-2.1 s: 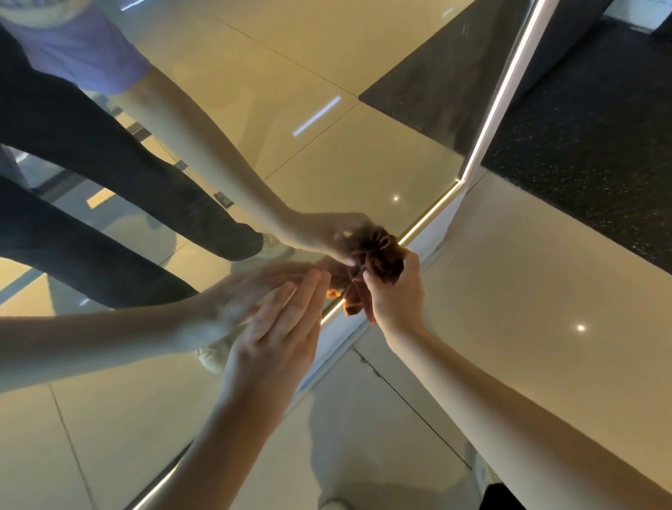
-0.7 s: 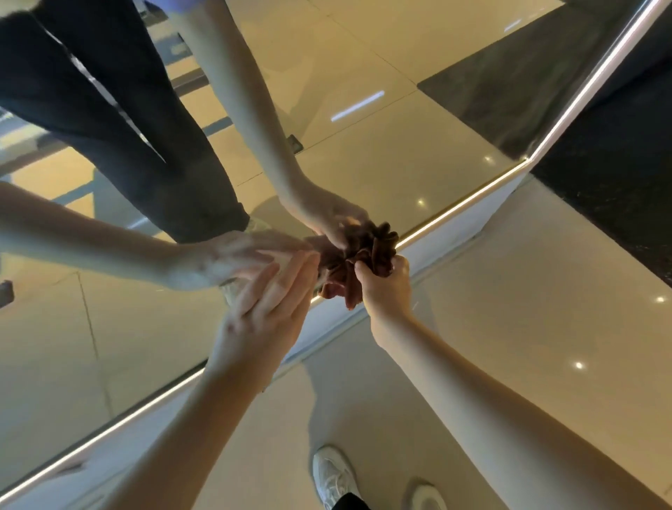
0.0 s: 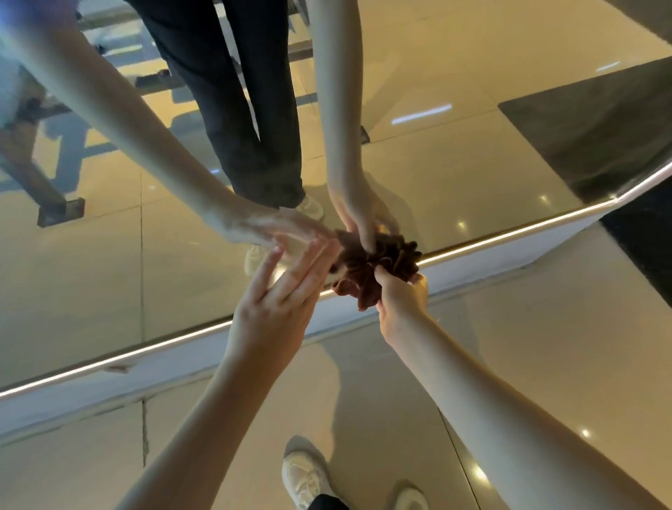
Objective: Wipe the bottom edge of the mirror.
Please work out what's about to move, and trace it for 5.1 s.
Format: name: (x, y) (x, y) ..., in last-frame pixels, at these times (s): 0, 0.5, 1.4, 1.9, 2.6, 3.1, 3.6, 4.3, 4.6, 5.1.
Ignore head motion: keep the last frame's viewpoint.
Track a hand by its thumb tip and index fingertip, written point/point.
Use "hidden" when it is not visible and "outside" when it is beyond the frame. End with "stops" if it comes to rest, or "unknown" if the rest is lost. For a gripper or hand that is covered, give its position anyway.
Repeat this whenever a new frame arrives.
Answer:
dark brown cloth: (376, 274) (329, 289) (238, 315) (208, 324) (218, 322) (148, 342) (111, 354) (46, 379) (39, 381) outside
left hand: (305, 281)/(330, 239) (234, 332)/(222, 291) (224, 306)/(236, 311) (185, 315)/(187, 315) (198, 319)/(210, 312) (133, 340)/(144, 340) (94, 351)/(101, 348) (25, 378)/(34, 377) (9, 383)/(21, 381) outside
right hand: (374, 269)/(390, 268) (329, 280)/(343, 279) (314, 262)/(318, 269) (244, 305)/(229, 296) (213, 284)/(179, 276) (173, 298)/(146, 285) (107, 313)/(69, 303) (34, 346)/outside outside outside

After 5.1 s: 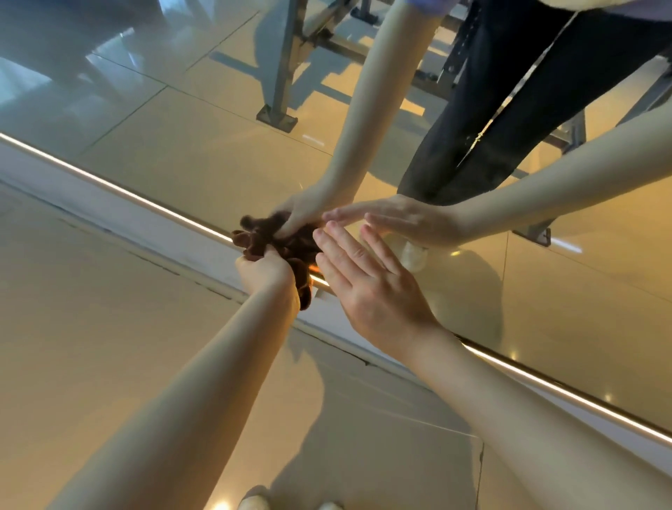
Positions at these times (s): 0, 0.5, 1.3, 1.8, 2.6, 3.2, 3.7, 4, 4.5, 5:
dark brown cloth: (278, 261) (249, 243) (196, 222) (153, 201) (80, 168) (30, 143) (3, 132) outside outside outside
left hand: (263, 249)/(263, 251) (237, 234)/(237, 240) (179, 207)/(182, 212) (138, 188)/(137, 193) (60, 154)/(65, 160) (2, 125)/(17, 136) outside outside outside outside
right hand: (342, 259)/(324, 236) (331, 251)/(313, 219) (234, 204)/(225, 175) (163, 170)/(149, 141) (48, 129)/(48, 101) outside outside outside outside outside

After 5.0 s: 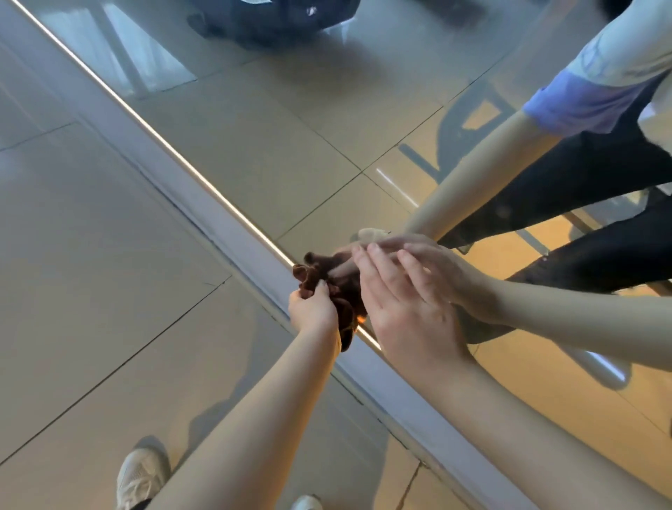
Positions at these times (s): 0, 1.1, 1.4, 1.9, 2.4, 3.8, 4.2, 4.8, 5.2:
dark brown cloth: (331, 298) (233, 201) (215, 186) (196, 171) (163, 139) (85, 66) (61, 46) (33, 19) outside
left hand: (319, 283)/(320, 287) (221, 182)/(228, 191) (204, 171)/(205, 176) (186, 154)/(192, 160) (153, 121)/(156, 128) (74, 52)/(76, 58) (54, 32)/(52, 38) (30, 8)/(39, 17) outside
right hand: (383, 286)/(370, 250) (229, 168)/(226, 135) (238, 172)/(233, 139) (186, 124)/(187, 105) (159, 88)/(163, 67) (58, 12)/(70, 0) outside outside outside

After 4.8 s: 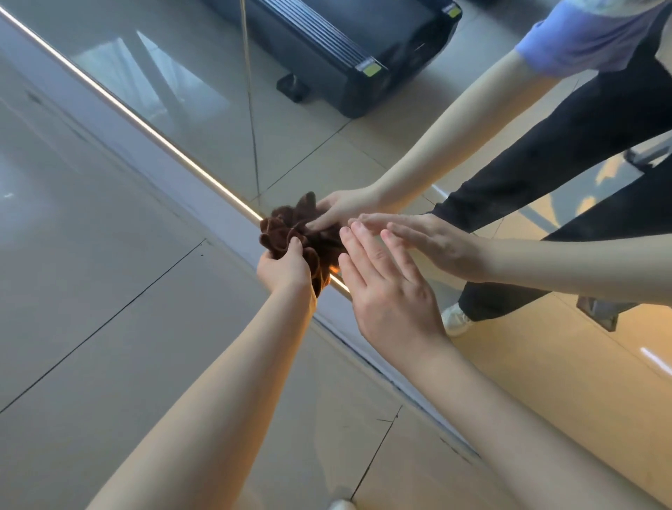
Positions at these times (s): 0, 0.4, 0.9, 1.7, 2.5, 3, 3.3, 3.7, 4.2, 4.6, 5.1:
dark brown cloth: (297, 250) (251, 205) (223, 186) (171, 141) (113, 82) (88, 61) (72, 45) (70, 47) (55, 42) (40, 35) (4, 4)
left hand: (298, 241)/(298, 242) (249, 198)/(253, 198) (220, 175)/(224, 180) (170, 136)/(166, 131) (104, 62)/(104, 65) (74, 40)/(75, 46) (68, 33)/(60, 26) (64, 35)/(58, 30) (43, 26)/(35, 17) (21, 9)/(27, 17) outside
right hand: (362, 268)/(350, 236) (326, 238)/(319, 211) (244, 186)/(236, 166) (195, 126)/(192, 101) (131, 77)/(139, 64) (100, 47)/(103, 24) (72, 17)/outside outside outside outside outside

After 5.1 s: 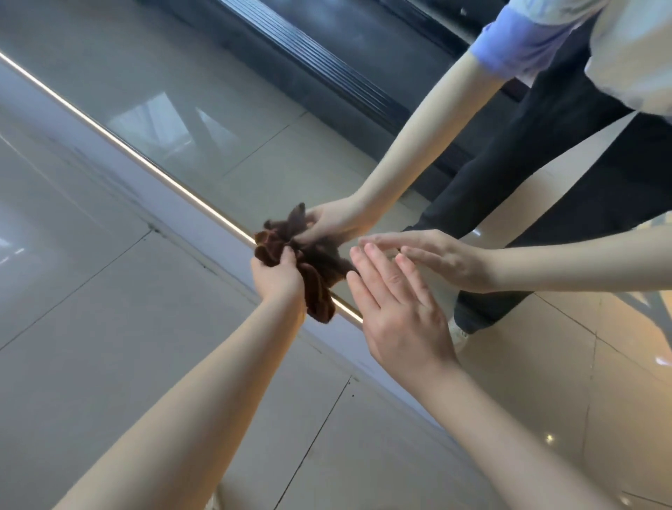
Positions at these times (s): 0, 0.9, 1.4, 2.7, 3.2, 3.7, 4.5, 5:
dark brown cloth: (299, 267) (239, 225) (201, 198) (136, 143) (112, 104) (100, 106) (95, 120) (46, 76)
left hand: (284, 247)/(277, 246) (229, 207)/(220, 204) (191, 185)/(187, 185) (123, 126)/(125, 137) (111, 94)/(97, 87) (90, 85)/(83, 78) (87, 110)/(90, 113) (36, 62)/(39, 69)
right hand: (372, 287)/(359, 253) (289, 228)/(278, 202) (264, 210)/(251, 180) (153, 115)/(144, 88) (124, 90)/(116, 64) (138, 98)/(122, 66) (99, 85)/(90, 66) (47, 53)/(50, 41)

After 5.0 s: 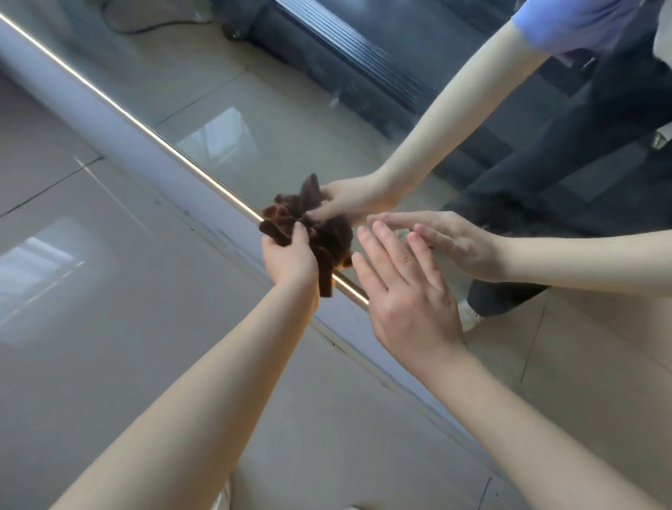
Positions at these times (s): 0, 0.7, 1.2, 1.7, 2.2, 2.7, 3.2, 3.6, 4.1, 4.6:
dark brown cloth: (302, 236) (242, 197) (222, 183) (182, 157) (127, 102) (117, 99) (93, 88) (52, 48) (40, 40) (10, 15)
left hand: (298, 224)/(292, 225) (241, 190)/(235, 189) (212, 169)/(213, 171) (171, 139)/(173, 145) (118, 84)/(124, 94) (100, 76)/(105, 82) (81, 74)/(86, 79) (44, 37)/(44, 39) (30, 24)/(30, 26) outside
right hand: (380, 265)/(365, 238) (301, 195)/(290, 168) (264, 165)/(254, 136) (209, 128)/(202, 100) (150, 82)/(147, 62) (106, 53)/(108, 36) (67, 33)/(72, 22) (61, 32)/(65, 20) (33, 7)/outside outside

